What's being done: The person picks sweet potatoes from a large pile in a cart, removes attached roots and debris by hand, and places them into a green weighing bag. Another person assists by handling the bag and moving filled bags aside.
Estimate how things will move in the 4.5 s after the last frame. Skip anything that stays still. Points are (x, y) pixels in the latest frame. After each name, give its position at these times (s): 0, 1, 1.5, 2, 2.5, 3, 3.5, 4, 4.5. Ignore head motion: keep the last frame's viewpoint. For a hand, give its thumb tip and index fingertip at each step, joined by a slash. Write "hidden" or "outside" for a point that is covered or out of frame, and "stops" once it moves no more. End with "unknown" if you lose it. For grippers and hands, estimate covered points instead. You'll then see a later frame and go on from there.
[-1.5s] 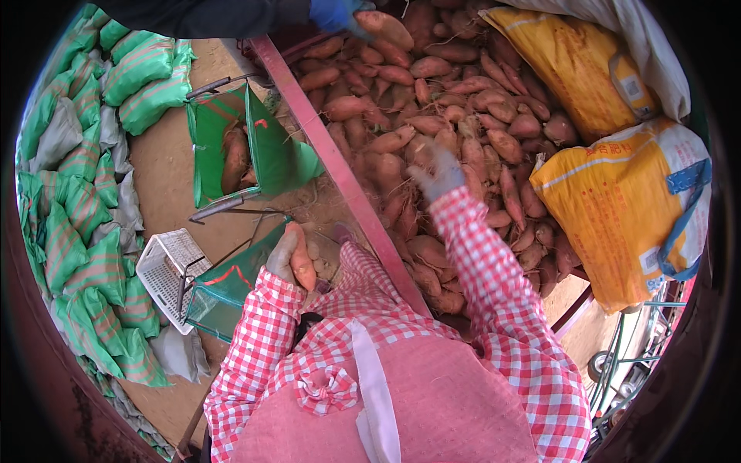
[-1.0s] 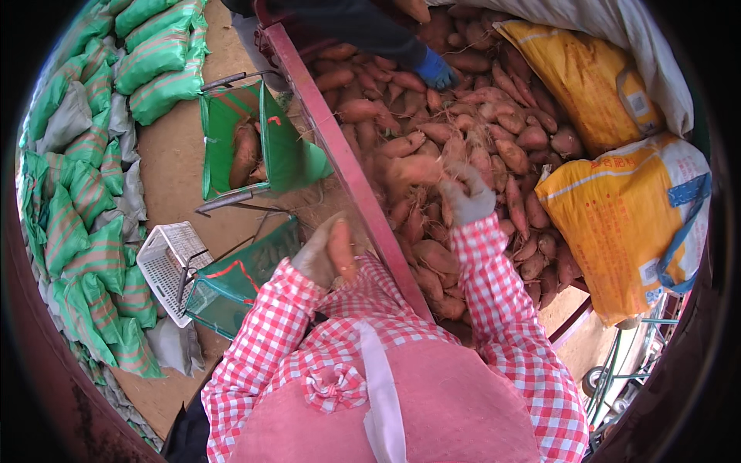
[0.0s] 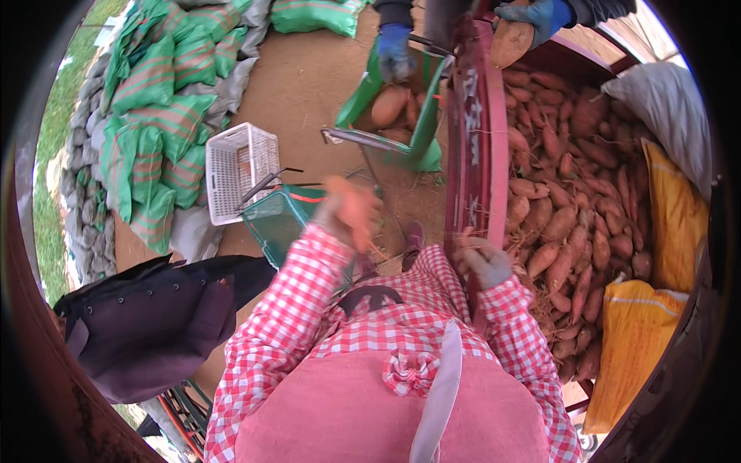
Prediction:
large long sweet potato: (516, 212) (540, 220) (530, 233) (402, 266) (408, 99) (389, 106) stops
tuft of sweet potato roots: hidden hidden hidden (377, 215) (366, 245) (250, 118) hidden hidden hidden
left hand: (338, 198)/(362, 194) (294, 218)/(297, 210) (480, 263)/(481, 251) (419, 227)/(427, 226) (362, 237)/(370, 238) (244, 128)/(222, 118) (409, 222)/(413, 206) (397, 223)/(398, 214) (385, 233)/(386, 224)
right hand: (464, 249)/(459, 244) (539, 220)/(560, 211) (561, 240)/(566, 208) (395, 278)/(378, 262) (403, 115)/(394, 91) (472, 263)/(474, 249) (550, 202)/(564, 199) (543, 211)/(557, 203) (565, 149)/(581, 140)

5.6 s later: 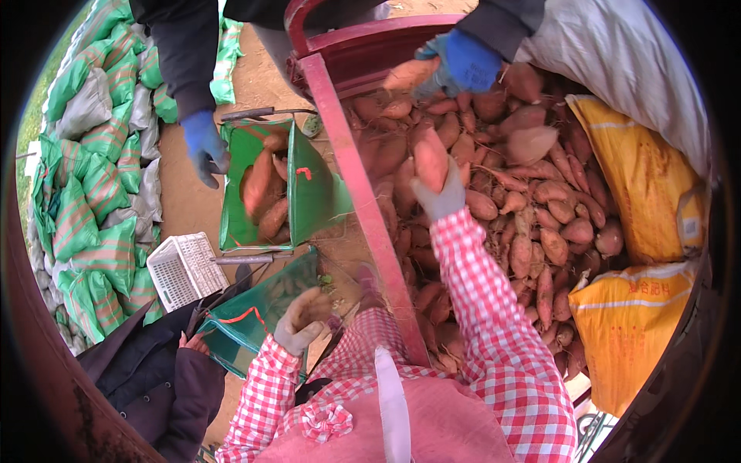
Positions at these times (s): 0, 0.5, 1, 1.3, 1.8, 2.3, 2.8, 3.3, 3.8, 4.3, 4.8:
pair of reddish sweet potatoes: (430, 160) (290, 303) (279, 333) (257, 360) hidden hidden hidden hidden hidden hidden hidden
tapered sweet potato: hidden hidden hidden (421, 138) (445, 291) (264, 342) hidden hidden hidden hidden hidden
small sweet potato: hidden hidden hidden hidden (407, 201) (407, 201) (419, 209) (315, 351) (249, 335) hidden hidden
pointed orange sweet potato: hidden hidden hidden hidden hidden hidden hidden hidden hidden (409, 299) (308, 341)
left hand: (318, 324)/(316, 289) (277, 317)/(289, 273) (267, 340)/(275, 311) (238, 355)/(253, 340) (270, 326)/(268, 308) (272, 361)/(266, 336) (280, 342)/(280, 321) (332, 364)/(313, 326) (247, 343)/(233, 337) (322, 346)/(334, 302) (287, 332)/(312, 308)
right hand: (415, 180)/(445, 152) (355, 269)/(353, 240) (397, 118)/(390, 101) (422, 140)/(424, 125) (476, 294)/(444, 264) (411, 205)/(416, 191) (421, 227)/(421, 216) (326, 350)/(326, 330) (505, 196)/(506, 184) (429, 301)/(425, 278) (558, 224)/(572, 207)

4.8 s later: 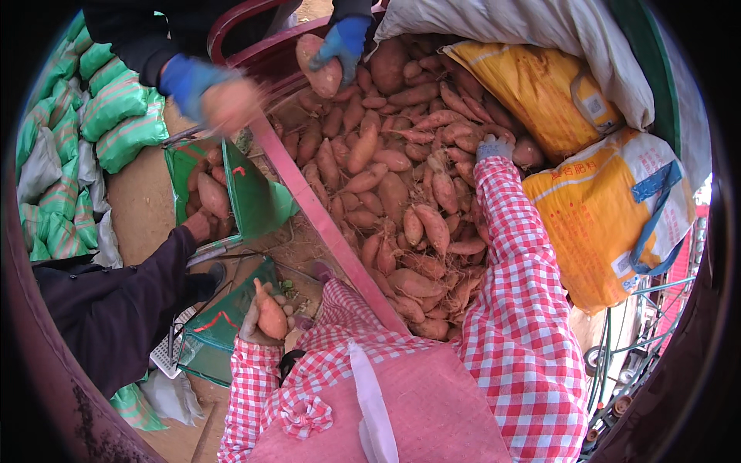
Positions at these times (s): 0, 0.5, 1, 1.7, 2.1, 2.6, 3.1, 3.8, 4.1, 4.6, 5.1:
pointed orange sweet potato: (270, 314) (267, 322) (226, 354) hidden hidden hidden hidden hidden hidden hidden hidden
stubby sweet potato: hidden (285, 314) (228, 371) hidden hidden hidden hidden hidden hidden hidden hidden
handful of slim sweet potatoes: hidden hidden hidden (475, 121) (381, 188) (241, 336) (247, 338) hidden hidden hidden hidden
handful of small sweet potatoes: hidden hidden hidden hidden hidden hidden hidden (454, 153) (305, 251) (224, 347) hidden
left hand: (248, 306)/(267, 283) (248, 308)/(291, 273) (197, 363)/(209, 344) (216, 328)/(226, 311) (256, 284)/(282, 257) (207, 326)/(217, 303) (223, 347)/(212, 342) (230, 329)/(230, 310) (255, 294)/(272, 261) (209, 345)/(222, 330) (235, 345)/(225, 340)
right hand: (475, 159)/(485, 142) (307, 297)/(297, 267) (485, 128)/(508, 113) (466, 135)/(482, 115) (385, 212)/(396, 178) (442, 133)/(456, 118) (449, 151)/(461, 131) (433, 171)/(451, 149) (317, 287)/(319, 257) (394, 204)/(399, 184) (391, 164)/(398, 143)

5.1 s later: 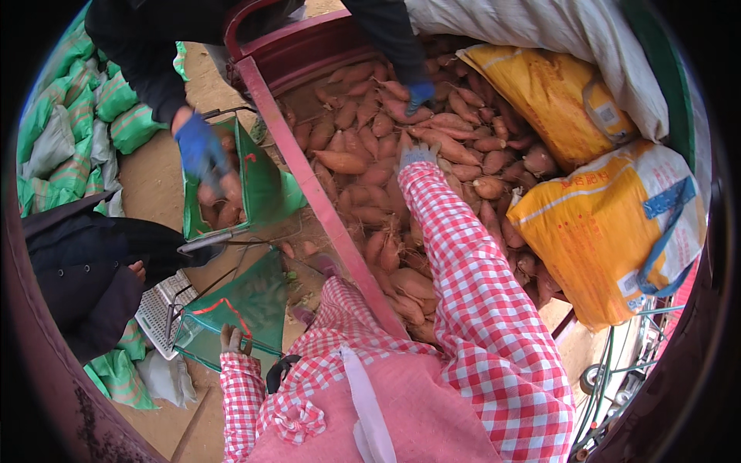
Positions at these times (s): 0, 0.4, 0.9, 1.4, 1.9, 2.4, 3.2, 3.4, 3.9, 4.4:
long tapered sweet potato: hidden hidden (385, 122) (272, 281) (224, 356) hidden hidden hidden hidden hidden
pair of small sweet potatoes: hidden hidden hidden hidden hidden (480, 148) (229, 348) (227, 342) hidden hidden
orange sweet potato: hidden hidden hidden hidden hidden hidden hidden hidden (427, 151) (279, 301)
left hand: (232, 331)/(223, 325) (241, 349)/(235, 344) (241, 345)/(240, 339) (245, 278)/(268, 254) (208, 350)/(213, 350) (220, 330)/(217, 324) (205, 347)/(219, 323) (212, 345)/(214, 345) (245, 312)/(248, 298) (253, 294)/(272, 270)
right hand: (402, 161)/(410, 141) (380, 148)/(380, 144) (376, 147)/(385, 142) (329, 272)/(320, 254) (479, 140)/(502, 132) (470, 147)/(477, 136) (305, 277)/(293, 258) (387, 209)/(386, 196) (416, 160)/(430, 152) (341, 240)/(340, 215)

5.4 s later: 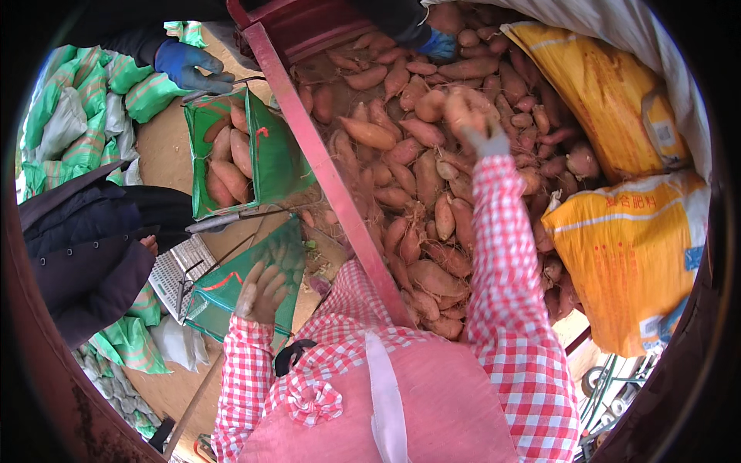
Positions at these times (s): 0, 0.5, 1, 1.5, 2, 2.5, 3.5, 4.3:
knobbly sweet potato: (465, 113) (261, 310) hidden hidden hidden hidden hidden hidden
oval sweet potato: hidden hidden hidden (409, 121) (262, 309) (215, 306) hidden hidden
thick orange sweet potato: hidden hidden hidden hidden hidden (382, 185) (279, 299) hidden
left hand: (249, 289)/(259, 264) (232, 312)/(241, 279) (221, 326)/(229, 319) (256, 292)/(274, 261) (233, 299)/(262, 282) (229, 321)/(238, 313) (242, 312)/(279, 265) (225, 327)/(234, 316)
right hand: (462, 103)/(485, 86) (321, 264)/(316, 233) (423, 142)/(434, 119) (408, 144)/(428, 124) (384, 190)/(383, 159) (380, 187)/(381, 163) (299, 309)/(283, 292) (299, 355)/(290, 342)

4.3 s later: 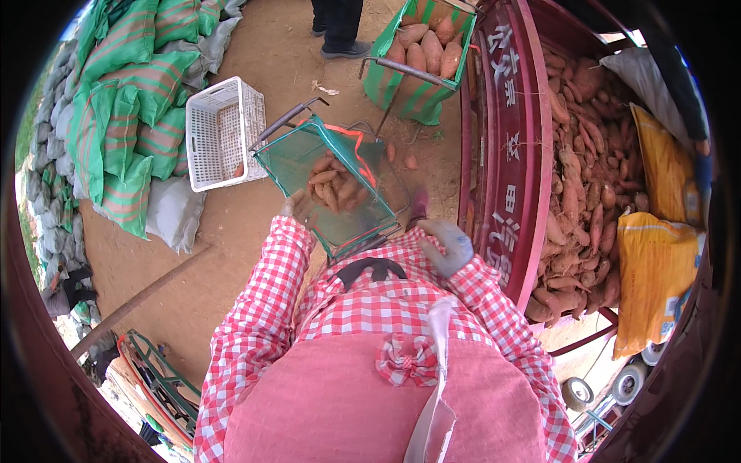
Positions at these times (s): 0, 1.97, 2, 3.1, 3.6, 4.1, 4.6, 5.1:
left hand: (291, 194)/(301, 192) (356, 197)/(366, 175) (355, 197)/(364, 177) (357, 198)/(353, 182) (354, 199)/(350, 183) (353, 204)/(350, 188) stops
right hand: (423, 242)/(422, 223) (559, 307)/(568, 297) stops

